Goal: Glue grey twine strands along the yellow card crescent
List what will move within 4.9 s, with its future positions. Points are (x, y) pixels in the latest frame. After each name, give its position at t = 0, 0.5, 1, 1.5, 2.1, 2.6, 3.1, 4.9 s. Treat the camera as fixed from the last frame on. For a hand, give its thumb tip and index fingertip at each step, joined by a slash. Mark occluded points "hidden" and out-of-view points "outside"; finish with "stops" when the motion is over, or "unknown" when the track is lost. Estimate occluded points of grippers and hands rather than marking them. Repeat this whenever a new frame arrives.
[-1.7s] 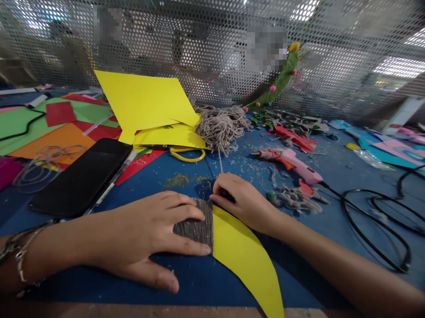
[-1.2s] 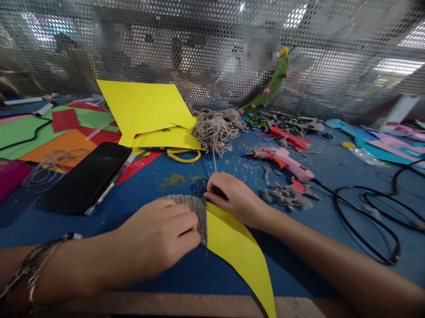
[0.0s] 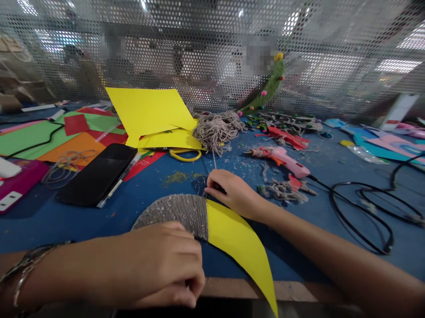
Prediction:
bundle of grey twine: (217, 131) (217, 131) (217, 131) (217, 131) (217, 131) (217, 131) (212, 117) (222, 107)
left hand: (195, 289)/(192, 293) (184, 167)/(181, 170) (183, 166)/(181, 167) (181, 169)/(184, 168) (215, 157)/(216, 167) (220, 144)/(219, 145) (205, 125)/(205, 127) (202, 98)/(202, 94)
right hand: (206, 189)/(212, 191) (208, 188)/(211, 190) (209, 189)/(211, 191) (214, 191)/(210, 192) (214, 170)/(211, 168) (221, 143)/(213, 143) (205, 105)/(205, 100) (246, 96)/(248, 93)

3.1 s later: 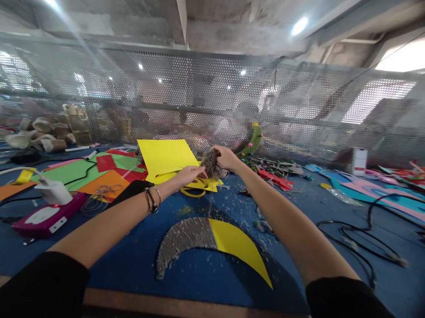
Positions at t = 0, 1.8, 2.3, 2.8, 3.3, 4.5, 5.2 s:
yellow card crescent partly wrapped in twine: (213, 234) (213, 234) (213, 234) (212, 194) (209, 202) (203, 211) (206, 221)
bundle of grey twine: (212, 164) (219, 156) (210, 155) (214, 157) (221, 155) (209, 160) (206, 170)
left hand: (208, 170)/(207, 171) (205, 151)/(205, 148) (213, 141)/(214, 138) (209, 180)/(204, 182) (205, 198)/(199, 198) (199, 212)/(199, 210) (193, 234)/(201, 210)
right hand: (207, 156)/(206, 152) (236, 149)/(237, 147) (207, 162)/(204, 160) (211, 145)/(211, 146) (223, 140)/(222, 136) (206, 146)/(205, 142) (210, 199)/(208, 201)

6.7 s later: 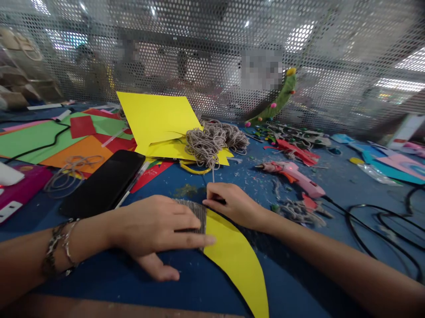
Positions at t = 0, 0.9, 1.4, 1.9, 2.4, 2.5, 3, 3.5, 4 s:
bundle of grey twine: (214, 141) (214, 141) (227, 140) (224, 136) (224, 135) (222, 135) stops
left hand: (181, 280)/(212, 244) (199, 199)/(210, 189) (217, 143)/(218, 137) (215, 126)/(215, 120) (222, 126)/(227, 120) (223, 125)/(228, 121) (222, 118)/(224, 115) (210, 123)/(213, 119) (221, 122)/(222, 117)
right hand: (204, 200)/(214, 204) (220, 166)/(219, 158) (216, 164)/(220, 174) (220, 174)/(225, 188) (226, 159)/(222, 173) (238, 143)/(232, 146) (240, 112)/(237, 109) (241, 104)/(239, 100) (218, 117)/(223, 119)

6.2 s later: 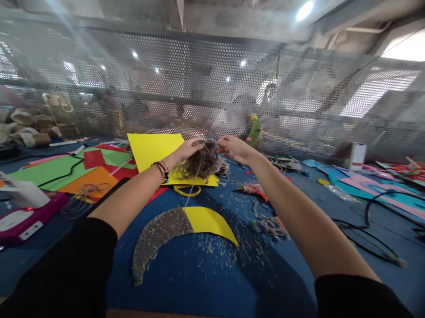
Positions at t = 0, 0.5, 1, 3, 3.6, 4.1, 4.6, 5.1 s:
yellow card crescent partly wrapped in twine: (189, 220) (189, 220) (189, 220) (189, 220) (193, 229) (196, 250) (196, 256) (196, 257)
bundle of grey twine: (206, 160) (205, 162) (200, 161) (216, 160) (210, 163) stops
pink hot glue gun: (255, 190) (255, 190) (255, 190) (255, 190) (255, 190) (255, 190) (255, 175) (222, 193)
left hand: (206, 144)/(206, 142) (202, 141)/(203, 141) (188, 138)/(189, 137) (191, 165)/(188, 169) (182, 251)/(180, 218) (188, 242)/(200, 217) (190, 220)/(198, 223) (186, 228)/(184, 234)

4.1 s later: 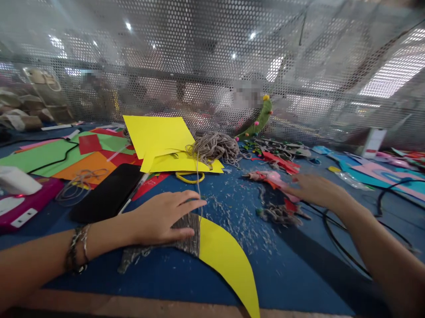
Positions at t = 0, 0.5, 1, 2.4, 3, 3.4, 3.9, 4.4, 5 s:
yellow card crescent partly wrapped in twine: (200, 237) (200, 242) (200, 244) (201, 247) (201, 244) (201, 250) (199, 261) (199, 263) (199, 265)
pink hot glue gun: (273, 180) (274, 160) (234, 182) (228, 190) (244, 179) (247, 184) stops
left hand: (192, 231)/(205, 205) (194, 208)/(203, 211) (190, 217)/(188, 223) (191, 219)/(186, 225) (190, 209)/(200, 203) (191, 243)/(190, 218) (189, 258)/(196, 244) (190, 258)/(196, 246) (188, 256)/(196, 248)

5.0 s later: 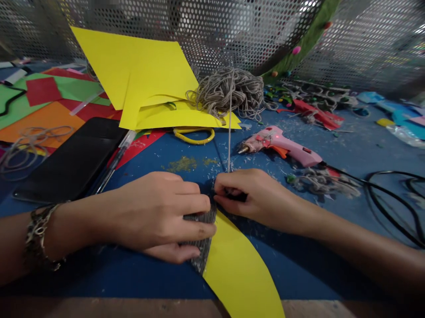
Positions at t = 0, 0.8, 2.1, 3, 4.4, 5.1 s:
yellow card crescent partly wrapped in twine: (211, 242) (212, 242) (213, 245) (231, 214) (228, 212) (227, 212)
pink hot glue gun: (277, 144) (277, 144) (277, 144) (337, 108) (269, 163) (259, 173)
left hand: (199, 247)/(209, 231) (199, 263)/(214, 218) (193, 237)/(195, 203) (216, 240)/(215, 217) (218, 238)/(209, 238) (222, 243)/(211, 241)
right hand: (221, 197)/(227, 202) (220, 196)/(227, 202) (302, 138)/(303, 134) (353, 124)/(345, 126) (282, 189)/(287, 168) (274, 190)/(264, 166)

